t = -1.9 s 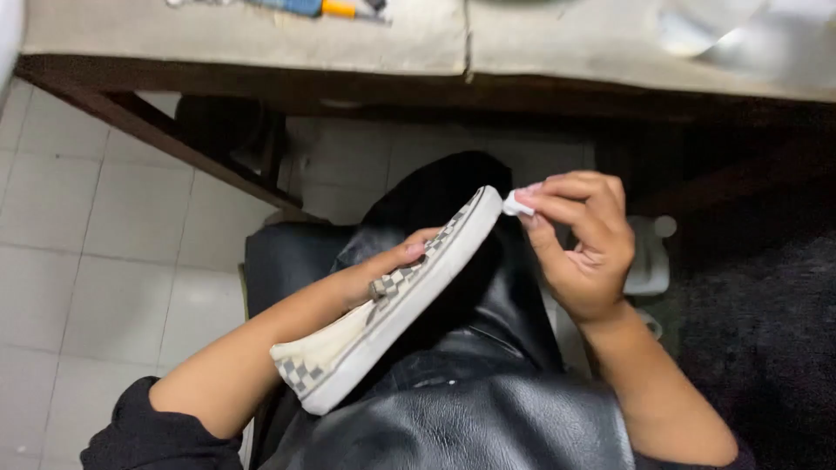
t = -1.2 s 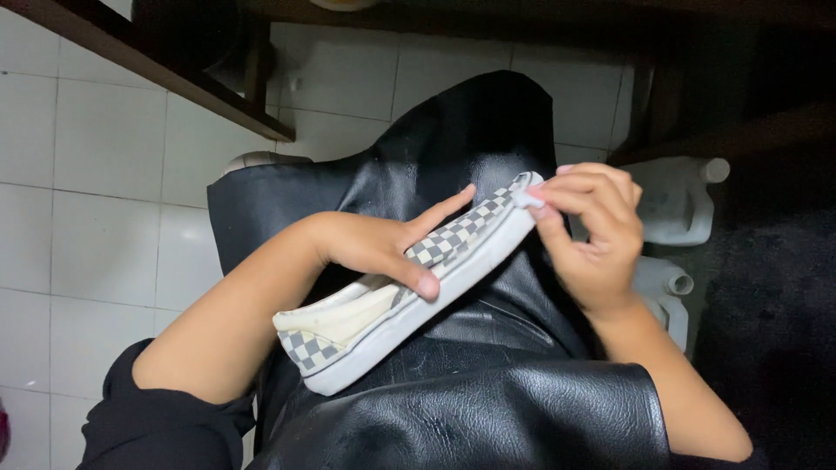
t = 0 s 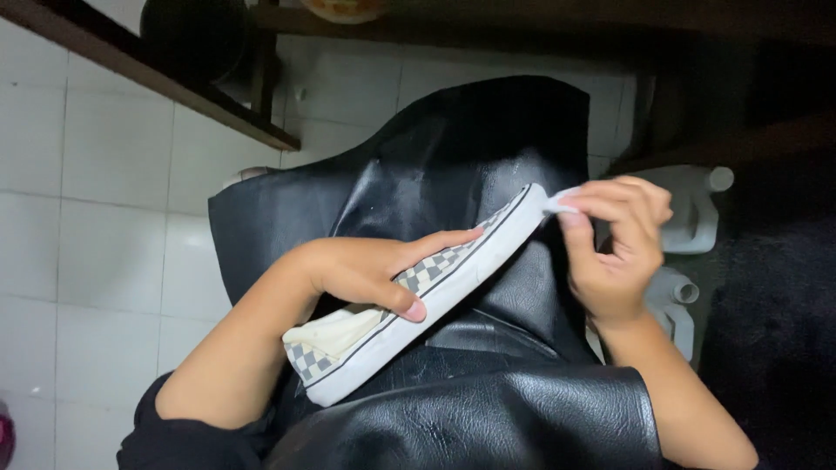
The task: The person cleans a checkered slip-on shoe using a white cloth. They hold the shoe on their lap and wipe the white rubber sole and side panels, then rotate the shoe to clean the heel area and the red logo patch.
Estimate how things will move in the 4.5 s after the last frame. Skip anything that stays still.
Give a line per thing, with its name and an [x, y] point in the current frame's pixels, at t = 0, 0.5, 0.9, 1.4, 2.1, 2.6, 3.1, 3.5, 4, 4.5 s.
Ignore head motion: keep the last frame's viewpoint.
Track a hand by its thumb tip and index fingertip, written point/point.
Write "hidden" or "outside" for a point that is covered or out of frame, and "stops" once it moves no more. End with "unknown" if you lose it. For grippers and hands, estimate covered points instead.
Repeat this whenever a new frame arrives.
small white cloth: [559, 202] [490, 273] [512, 257] [527, 234] [524, 242] [546, 231] [516, 270] [530, 249] [505, 251] [480, 258]
left hand: [421, 313]/[476, 232] [433, 299]/[483, 232] [430, 308]/[476, 234] [424, 308]/[470, 230] [436, 305]/[472, 232] [437, 324]/[486, 228] [425, 344]/[481, 243] [420, 346]/[471, 239] [424, 324]/[468, 226] [415, 327]/[453, 211]
right hand: [565, 206]/[565, 204] [495, 279]/[493, 275] [513, 253]/[510, 254] [528, 235]/[524, 239] [522, 245]/[521, 244] [553, 239]/[549, 223] [519, 281]/[522, 269] [531, 252]/[533, 249] [508, 256]/[510, 252] [483, 268]/[484, 262]

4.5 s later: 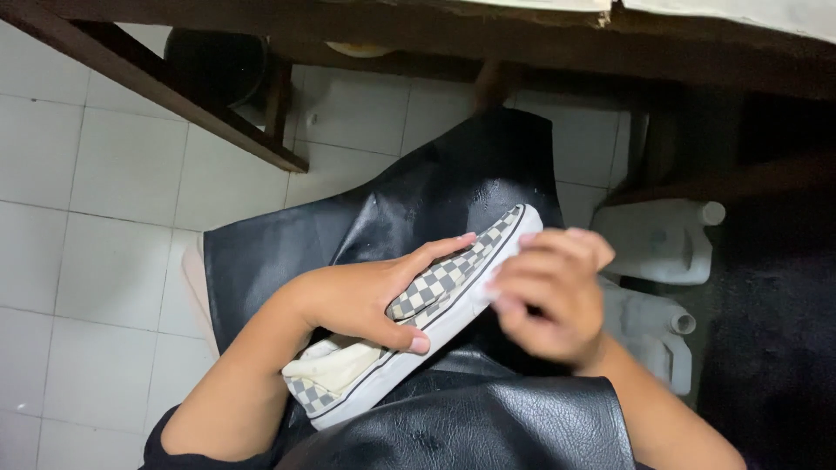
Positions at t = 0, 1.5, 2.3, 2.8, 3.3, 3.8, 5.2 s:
checkered slip-on shoe: [413, 317] [397, 320] stops
small white cloth: [489, 286] [495, 234] [488, 227] [454, 288] [457, 283] [494, 218] [432, 292]
left hand: [425, 351]/[463, 239] [414, 348]/[443, 238] [410, 346]/[439, 238] [415, 342]/[446, 232] [408, 332]/[442, 231] [405, 323]/[446, 230] [404, 323]/[445, 232]
right hand: [491, 295]/[492, 290] [498, 235]/[499, 233] [499, 230]/[497, 226] [459, 301]/[458, 294] [461, 290]/[458, 285] [503, 222]/[501, 217] [443, 300]/[443, 296]

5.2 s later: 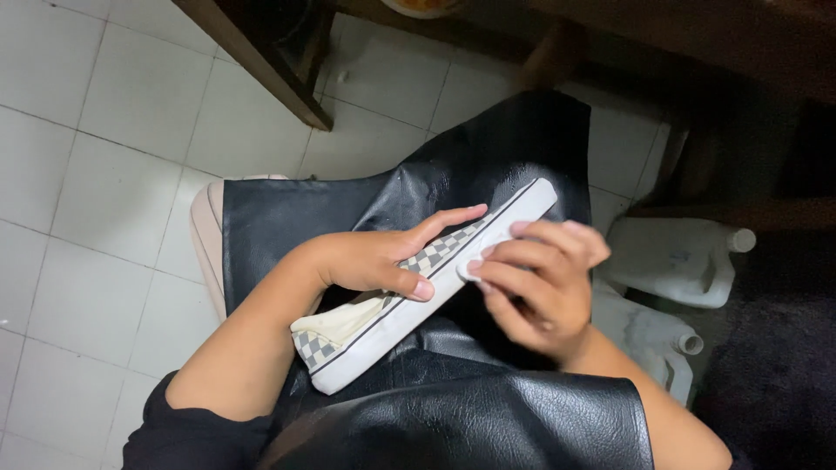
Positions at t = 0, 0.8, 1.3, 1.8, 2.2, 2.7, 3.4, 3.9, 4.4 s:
small white cloth: [468, 269] [478, 259] [507, 237] [545, 196] [550, 204] [505, 266] [538, 204] [501, 265] [488, 265]
left hand: [438, 296]/[485, 210] [440, 299]/[483, 211] [442, 300]/[483, 211] [441, 309]/[480, 216] [446, 323]/[484, 218] [454, 326]/[488, 217] [445, 322]/[482, 219] [441, 317]/[478, 218] [441, 304]/[478, 214]
right hand: [477, 279]/[478, 274] [483, 266]/[484, 263] [511, 236]/[511, 236] [554, 201]/[549, 198] [556, 211]/[551, 208] [508, 279]/[504, 274] [546, 216]/[540, 215] [497, 278]/[498, 272] [494, 277]/[493, 270]

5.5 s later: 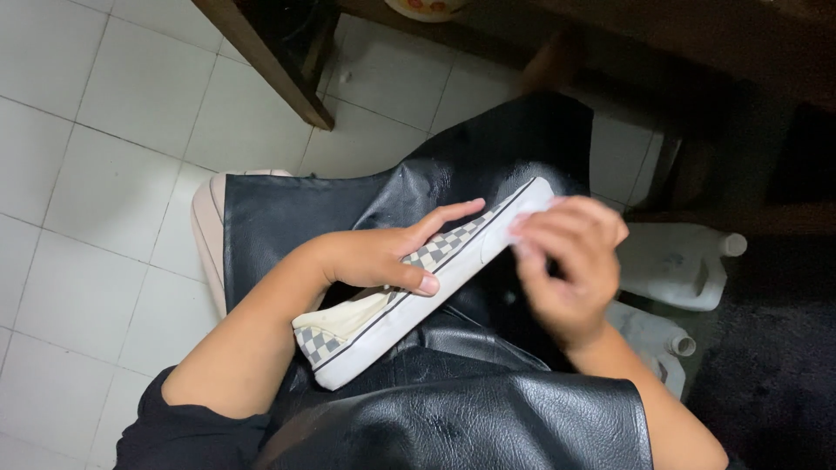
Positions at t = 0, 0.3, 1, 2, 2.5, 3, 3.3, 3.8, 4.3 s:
checkered slip-on shoe: [421, 285] [421, 273] [432, 266] [427, 271] stops
small white cloth: [515, 230] [527, 191] [493, 212] [487, 232] [463, 259] [457, 264] [438, 284] [484, 211] [444, 272]
left hand: [440, 287]/[479, 206] [444, 254]/[469, 192] [460, 223]/[484, 192] [454, 221]/[465, 192] [453, 216]/[460, 194] [452, 214]/[461, 196] [450, 215]/[464, 195] [453, 214]/[465, 196] [442, 210]/[451, 197]
right hand: [516, 242]/[517, 236] [534, 200]/[530, 192] [504, 223]/[499, 213] [490, 262]/[482, 248] [468, 287]/[456, 274] [465, 290]/[453, 280] [444, 318]/[434, 307] [490, 228]/[482, 220] [447, 306]/[435, 293]

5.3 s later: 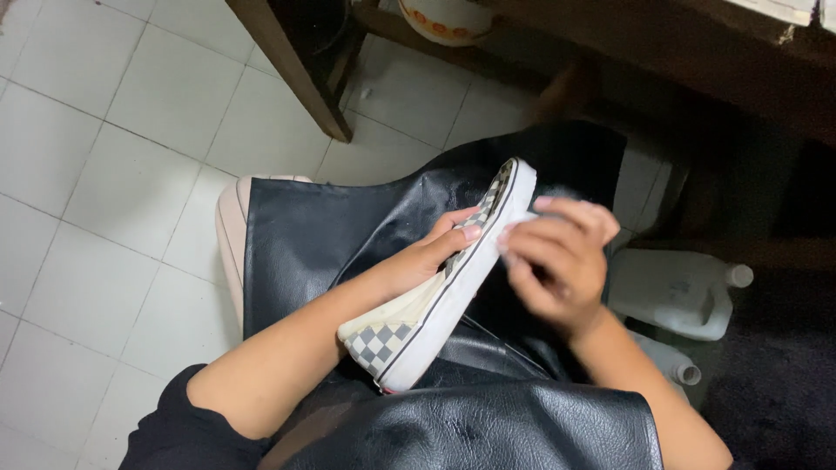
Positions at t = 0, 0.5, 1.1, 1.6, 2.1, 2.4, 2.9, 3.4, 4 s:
small white cloth: [507, 232] [459, 288] [488, 242] [451, 279] [489, 232] [475, 249] [495, 228] [469, 255] [480, 249]
right hand: [506, 253]/[504, 246] [464, 321]/[457, 308] [492, 262]/[489, 254] [458, 313]/[449, 302] [496, 242]/[492, 233] [480, 277]/[472, 268] [495, 255]/[491, 248] [471, 287]/[467, 281] [482, 283]/[477, 275]

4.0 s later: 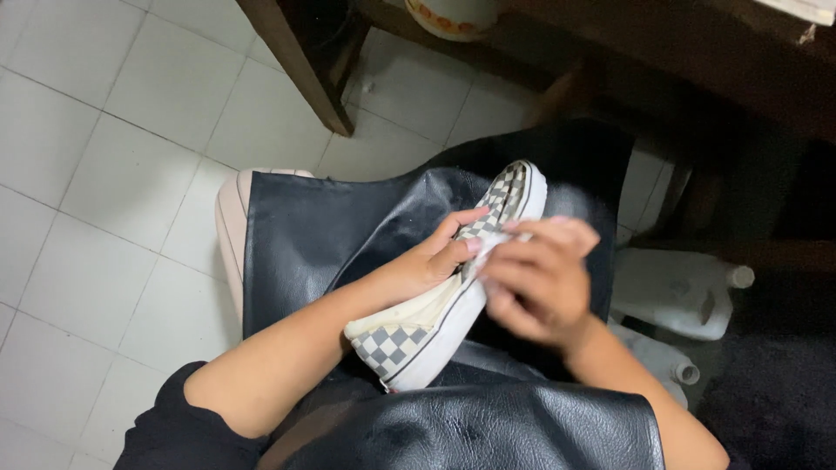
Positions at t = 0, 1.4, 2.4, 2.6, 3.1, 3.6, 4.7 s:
checkered slip-on shoe: [449, 281] [446, 282] [457, 279] [466, 275] stops
small white cloth: [485, 249] [512, 226] [543, 206] [562, 210] [563, 214] [534, 240] [549, 231]
left hand: [474, 239]/[483, 212] [473, 241]/[482, 212] [492, 249]/[498, 211] [504, 252]/[511, 206] [504, 251]/[516, 211] [498, 248]/[513, 211] [487, 245]/[507, 213]
right hand: [486, 283]/[482, 275] [506, 253]/[503, 248] [545, 218]/[542, 214] [561, 223]/[558, 218] [560, 231]/[559, 226] [529, 270]/[524, 262] [543, 248]/[544, 242]

